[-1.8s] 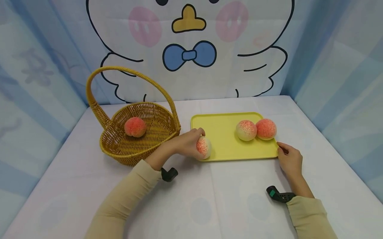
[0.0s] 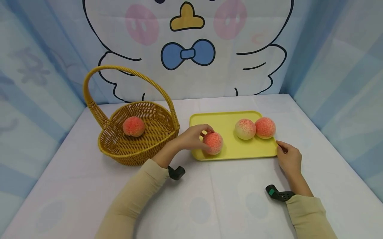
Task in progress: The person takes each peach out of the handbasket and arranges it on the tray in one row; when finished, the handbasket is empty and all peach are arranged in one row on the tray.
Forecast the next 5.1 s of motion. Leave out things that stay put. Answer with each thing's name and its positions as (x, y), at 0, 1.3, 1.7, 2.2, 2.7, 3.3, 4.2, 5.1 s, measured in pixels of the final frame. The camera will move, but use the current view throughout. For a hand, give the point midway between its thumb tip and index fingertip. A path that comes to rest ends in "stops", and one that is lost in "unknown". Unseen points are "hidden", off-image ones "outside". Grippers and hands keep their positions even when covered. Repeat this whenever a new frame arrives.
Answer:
pink and cream peach: (212, 143) (223, 132) stops
left hand: (213, 141) (224, 129) (226, 127) (227, 126) (213, 118) (182, 114) (145, 102) (140, 120)

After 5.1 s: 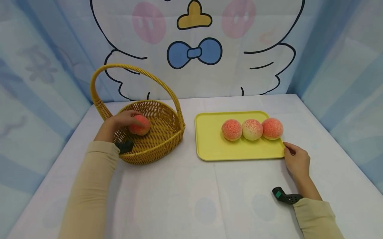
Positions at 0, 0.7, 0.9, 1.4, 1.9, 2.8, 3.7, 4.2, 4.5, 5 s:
red-pink peach: (139, 125) (141, 116) (145, 115) (157, 120) (181, 134) (208, 139) (211, 145) (210, 139) (210, 137) (211, 131)
left hand: (145, 119) (147, 112) (151, 111) (163, 118) (186, 132) (213, 138) (215, 144) (214, 138) (214, 135) (215, 130)

